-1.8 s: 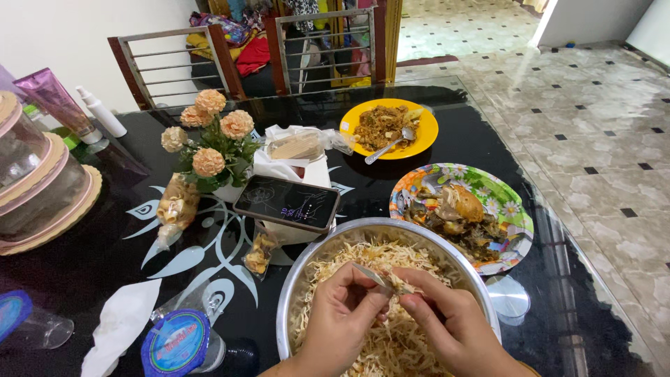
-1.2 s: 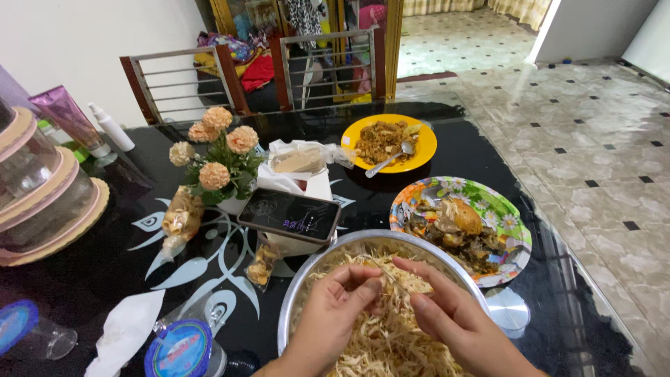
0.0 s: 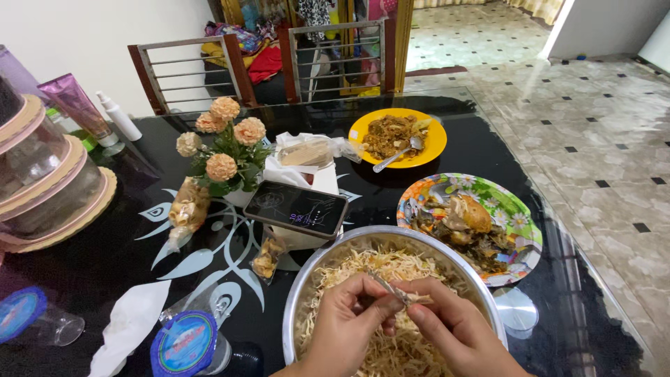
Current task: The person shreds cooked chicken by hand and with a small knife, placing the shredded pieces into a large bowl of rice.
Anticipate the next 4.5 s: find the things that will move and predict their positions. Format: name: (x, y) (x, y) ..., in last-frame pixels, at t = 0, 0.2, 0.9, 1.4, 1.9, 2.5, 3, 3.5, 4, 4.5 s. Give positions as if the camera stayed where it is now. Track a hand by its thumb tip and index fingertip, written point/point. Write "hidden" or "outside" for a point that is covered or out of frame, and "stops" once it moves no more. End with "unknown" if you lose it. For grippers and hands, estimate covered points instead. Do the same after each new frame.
small knife with pink handle: (396, 293) (408, 274) (401, 299) (400, 292) (400, 285) (509, 227) (462, 209) (504, 201) (506, 199) (510, 198)
large golden chunk of cooked chicken: (468, 215) (468, 215) (468, 215) (468, 215) (468, 215) (468, 215) (463, 211) (479, 191) (483, 186) (479, 186)
left hand: (394, 298)/(389, 304) (403, 310)/(398, 312) (385, 296)/(383, 294) (382, 298)/(382, 299) (398, 339)/(378, 328) (384, 312)/(378, 288) (435, 225)/(420, 223) (465, 199)/(467, 196) (466, 195)/(453, 200) (458, 193)/(452, 196)
right hand: (416, 311)/(398, 284) (420, 291)/(410, 284) (421, 311)/(403, 273) (430, 299)/(417, 280) (424, 299)/(407, 273) (529, 244)/(497, 224) (474, 216)/(477, 225) (515, 196)/(532, 231) (521, 203)/(498, 198) (519, 201)/(502, 201)

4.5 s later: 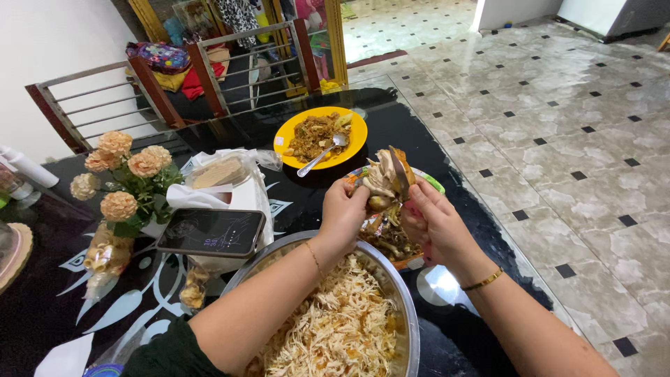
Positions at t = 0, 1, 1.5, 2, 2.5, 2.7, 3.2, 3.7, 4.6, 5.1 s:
small knife with pink handle: (405, 185) (357, 239) (328, 271) (321, 282) (313, 294) (307, 292) (306, 291) (305, 290) (343, 260) (343, 268)
large golden chunk of cooked chicken: (386, 176) (394, 209) (404, 213) stops
small dark piece of chicken: hidden (348, 200) (320, 260) (302, 281) (304, 301) (306, 300) (296, 304) (301, 301) hidden hidden
left hand: (367, 187)/(363, 190) (343, 207)/(347, 204) (312, 268)/(321, 262) (301, 292)/(308, 275) (294, 293)/(305, 291) (295, 295)/(303, 281) (293, 299)/(293, 290) (291, 298)/(293, 295) (258, 276)/(265, 280) (285, 298)/(290, 290)
right hand: (412, 188)/(400, 190) (397, 212)/(382, 188) (343, 286)/(326, 247) (346, 279)/(327, 250) (327, 309)/(311, 270) (328, 306)/(310, 273) (325, 297)/(306, 268) (319, 308)/(307, 273) (359, 275)/(341, 263) (358, 278)/(337, 268)

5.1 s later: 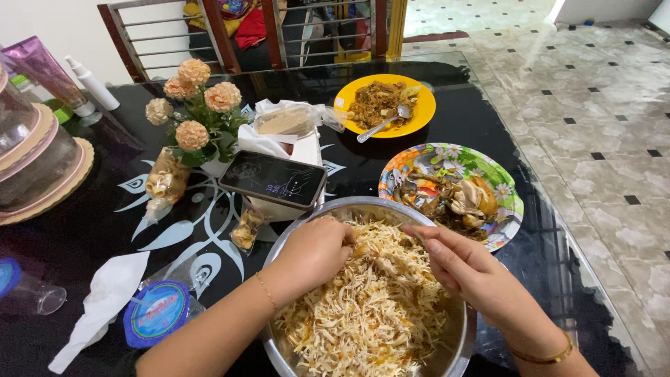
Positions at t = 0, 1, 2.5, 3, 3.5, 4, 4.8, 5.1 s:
small knife with pink handle: (415, 235) (499, 187) (442, 198) (462, 201) hidden hidden (481, 184) (470, 182)
large golden chunk of cooked chicken: (473, 198) (473, 198) (473, 198) (473, 198) (473, 198) (477, 195) (441, 165) (456, 171)
left hand: (346, 252)/(349, 246) (421, 166)/(426, 156) (438, 199)/(423, 175) (424, 173)/(420, 168) (453, 188)/(455, 157) (473, 209)/(486, 189) (443, 171)/(431, 150) (469, 188)/(460, 163)
right hand: (432, 247)/(406, 233) (513, 198)/(487, 184) (462, 219)/(440, 197) (490, 215)/(466, 199) (459, 274)/(416, 239) (477, 269)/(427, 237) (499, 192)/(478, 169) (480, 195)/(472, 166)

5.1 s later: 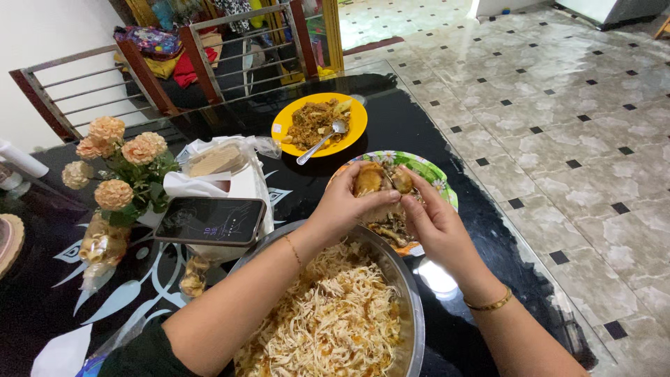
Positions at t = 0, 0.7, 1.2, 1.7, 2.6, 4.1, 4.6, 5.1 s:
small knife with pink handle: (395, 188) (412, 186) (436, 195) (446, 191) hidden hidden (313, 279) (318, 283)
large golden chunk of cooked chicken: (377, 181) (375, 188) hidden hidden (344, 192) stops
small chicken piece with golden skin: hidden hidden hidden hidden (294, 264) (306, 273) (301, 268) (308, 274)
left hand: (393, 195)/(384, 171) (388, 201)/(372, 177) (383, 204)/(384, 195) (389, 213)/(389, 205) (274, 272)/(286, 250) (299, 288)/(305, 276) (294, 282)/(299, 253) (293, 282)/(298, 258)
right hand: (405, 200)/(395, 173) (425, 189)/(409, 170) (444, 172)/(409, 168) (457, 173)/(422, 173) (317, 280)/(292, 246) (330, 289)/(313, 264) (327, 297)/(311, 259) (331, 294)/(314, 262)

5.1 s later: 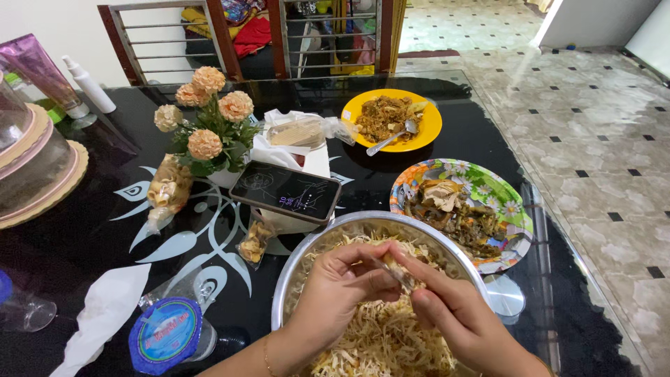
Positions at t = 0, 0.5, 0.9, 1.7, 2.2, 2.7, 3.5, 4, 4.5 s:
small chicken piece with golden skin: (398, 268) (398, 266) (396, 261) (385, 267) (387, 263) (398, 268) (408, 281) (392, 273) (401, 281)
left hand: (387, 273)/(393, 251) (388, 273)/(390, 251) (386, 276)/(384, 259) (390, 275)/(373, 269) (387, 277)/(373, 270) (391, 281)/(384, 273) (402, 297)/(400, 300) (393, 280)/(382, 278) (393, 285)/(378, 282)
right hand: (417, 294)/(398, 258) (417, 295)/(399, 254) (429, 288)/(406, 254) (417, 296)/(395, 262) (417, 290)/(396, 258) (421, 288)/(401, 259) (415, 289)/(400, 271) (424, 291)/(404, 279) (419, 296)/(397, 276)

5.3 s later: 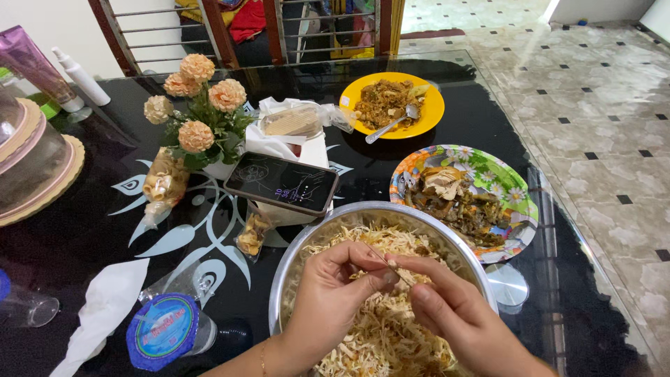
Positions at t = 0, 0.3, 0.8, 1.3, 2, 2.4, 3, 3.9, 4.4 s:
small knife with pink handle: (403, 280) (403, 278) (402, 276) (404, 277) (414, 269) (411, 271) (406, 275) (448, 253) hidden
small chicken piece with golden skin: (398, 274) (394, 264) (403, 276) (387, 260) (389, 266) (397, 277) hidden hidden hidden
left hand: (387, 277)/(382, 275) (390, 276)/(386, 272) (393, 278)/(380, 279) (383, 274)/(376, 273) (382, 274)/(370, 276) (383, 281)/(369, 279) (385, 279)/(369, 279) (391, 307)/(394, 290) (378, 276)/(378, 276)
right hand: (415, 295)/(394, 266) (422, 286)/(402, 260) (417, 295)/(400, 267) (420, 294)/(397, 262) (431, 283)/(410, 254) (418, 301)/(397, 268) (426, 283)/(400, 264) (456, 266)/(428, 248) (415, 301)/(392, 278)

